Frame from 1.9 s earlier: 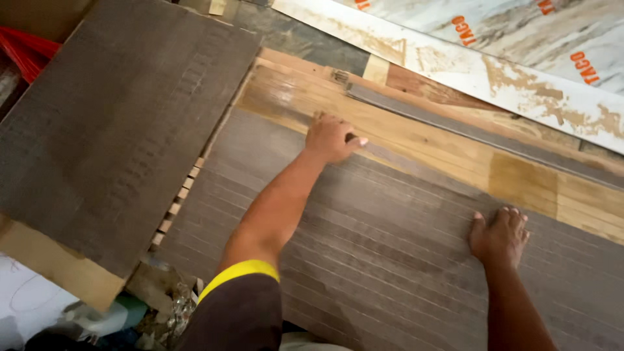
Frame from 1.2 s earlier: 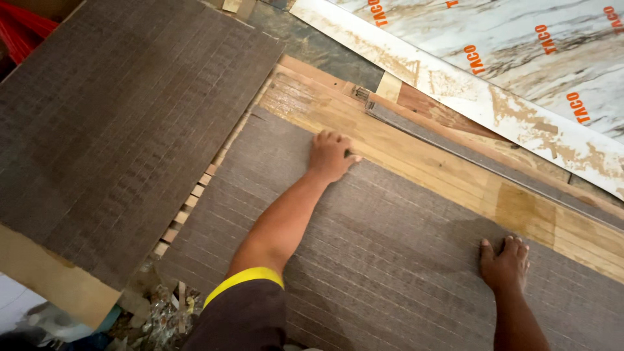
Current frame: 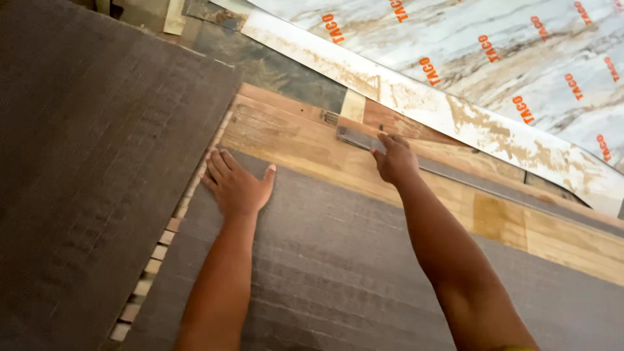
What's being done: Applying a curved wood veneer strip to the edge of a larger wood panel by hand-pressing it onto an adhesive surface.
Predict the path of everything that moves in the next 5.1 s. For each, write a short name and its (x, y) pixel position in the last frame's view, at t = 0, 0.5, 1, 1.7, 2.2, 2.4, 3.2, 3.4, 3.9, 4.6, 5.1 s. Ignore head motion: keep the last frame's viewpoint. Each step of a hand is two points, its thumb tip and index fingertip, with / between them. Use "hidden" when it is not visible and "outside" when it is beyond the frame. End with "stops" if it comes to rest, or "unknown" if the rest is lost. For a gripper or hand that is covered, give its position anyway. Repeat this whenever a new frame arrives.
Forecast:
thin gray-brown veneer strip: (478, 182) (448, 176) (387, 179) (383, 179) (396, 184) (402, 188) (442, 210) (467, 221) (483, 229) (520, 238) (555, 253)
left hand: (275, 172)/(224, 155) (271, 167)/(223, 151) (254, 163)/(222, 146) (253, 165)/(231, 144) (252, 164)/(231, 147) (252, 164)/(231, 148) (280, 165)/(232, 147) (282, 160)/(231, 146) (277, 158)/(227, 144) (358, 199)/(335, 179) (511, 262)/(496, 240)
right hand: (377, 152)/(381, 136) (360, 140)/(359, 130) (255, 147)/(258, 142) (254, 149)/(256, 142) (312, 164)/(310, 157) (314, 169)/(312, 162) (447, 215)/(438, 206) (468, 221)/(465, 216) (475, 223)/(474, 220) (472, 225)/(474, 226) (496, 243)/(494, 230)

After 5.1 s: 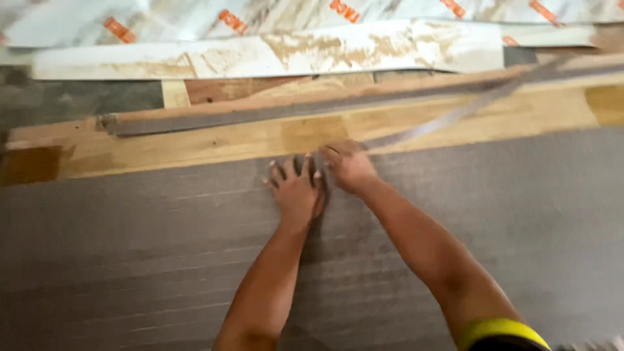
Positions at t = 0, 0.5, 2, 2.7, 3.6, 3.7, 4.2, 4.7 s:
thin gray-brown veneer strip: (375, 143) (393, 144) (441, 147) (458, 149) (501, 135) (508, 132) (551, 124) (549, 130)
left hand: (318, 176)/(306, 160) (330, 159)/(305, 157) (327, 154)/(299, 160) (334, 156)/(306, 158) (603, 137)/(584, 121) (598, 137)/(577, 122) (597, 140)/(569, 128) (601, 139)/(581, 126)
right hand: (331, 161)/(323, 149) (412, 138)/(413, 133) (619, 99)/outside (588, 121)/(620, 123) (605, 125)/(613, 109) outside outside outside

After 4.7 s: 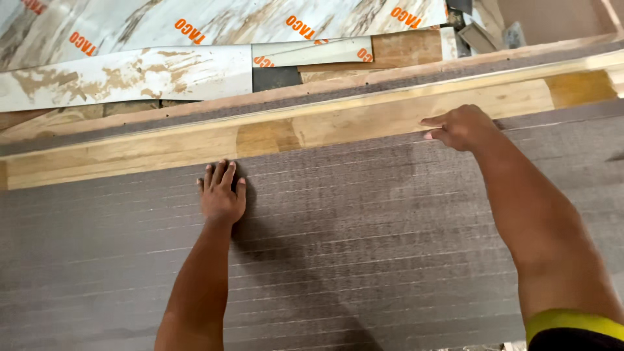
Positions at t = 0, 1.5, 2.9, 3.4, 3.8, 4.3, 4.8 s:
thin gray-brown veneer strip: (293, 155) (371, 148) (392, 142) (336, 152) (336, 152) (336, 152) hidden
thin gray-brown veneer strip: hidden hidden hidden (353, 96) (359, 94) (414, 82) (504, 102)
left hand: (242, 180)/(233, 165) (432, 169)/(412, 148) (438, 165)/(408, 143) (441, 162)/(412, 140) (434, 165)/(409, 143) (440, 159)/(413, 136) (459, 96)/(445, 104)
right hand: (429, 131)/(426, 124) (529, 130)/(543, 116) (570, 93)/(585, 89) (487, 75)/(482, 64) (502, 63)/(495, 51) (518, 67)/(513, 60) (577, 119)/(568, 88)

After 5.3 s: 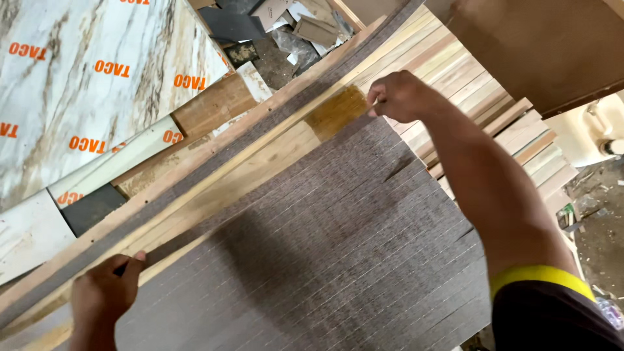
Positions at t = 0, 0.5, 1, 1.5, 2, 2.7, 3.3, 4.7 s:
thin gray-brown veneer strip: (195, 232) (197, 232) (192, 230) (198, 235) (195, 244) (181, 242) (186, 245) (95, 308)
left hand: (141, 255)/(136, 274) (144, 252)/(140, 273) (128, 255)/(127, 279) (151, 256)/(145, 280) (159, 254)/(158, 276) (172, 246)/(158, 251) (172, 247)/(161, 251) (144, 292)/(123, 281)
right hand: (372, 113)/(372, 110) (370, 108)/(375, 106) (371, 108)/(371, 106) (374, 111)/(368, 107) (326, 167)/(330, 140) (331, 167)/(327, 145) (318, 181)/(314, 161) (259, 221)/(271, 183)

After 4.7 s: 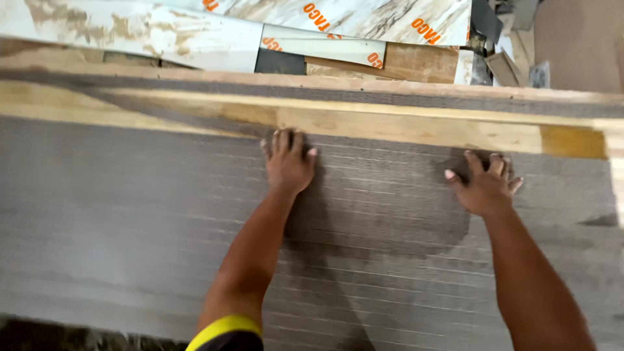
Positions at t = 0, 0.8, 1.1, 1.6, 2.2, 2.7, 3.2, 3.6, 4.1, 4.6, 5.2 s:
thin gray-brown veneer strip: (273, 135) (225, 134) (229, 135) (160, 130) (79, 125) (14, 123) outside outside outside outside outside
left hand: (315, 153)/(301, 133) (266, 155)/(263, 136) (267, 155)/(257, 135) (229, 147)/(236, 134) (109, 119)/(104, 116) (49, 113)/(47, 107) (7, 116)/(9, 114) outside outside outside outside
right hand: (445, 174)/(467, 154) (440, 174)/(470, 161) (439, 172)/(471, 163) (238, 151)/(250, 132) (208, 155)/(229, 135) (200, 153)/(226, 137) (172, 133)/(217, 136) (163, 136)/(210, 138) (168, 138)/(224, 142) (198, 138)/(239, 139) outside

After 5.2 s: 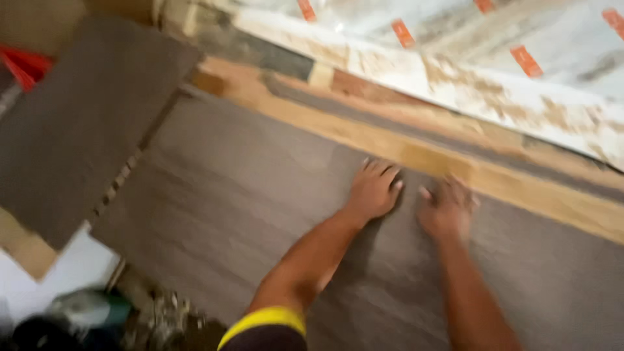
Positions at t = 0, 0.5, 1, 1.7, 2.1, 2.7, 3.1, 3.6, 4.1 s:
thin gray-brown veneer strip: (400, 172) (297, 130) (298, 129) (211, 79) (193, 80) stops
thin gray-brown veneer strip: hidden hidden hidden hidden (386, 119) (312, 104) (295, 104) (296, 105) (300, 109)
left hand: (396, 178)/(395, 170) (222, 101)/(200, 93) (218, 96)/(193, 90) (217, 97)/(192, 89) (213, 96)/(190, 89) (210, 95)/(189, 87) stops
right hand: (426, 191)/(439, 185) (426, 195)/(452, 186) (437, 200)/(454, 193) (345, 130)/(352, 117) (323, 105)/(331, 98) (232, 92)/(245, 90) (228, 95)/(238, 93) (228, 96)/(236, 96) (228, 97)/(231, 94)

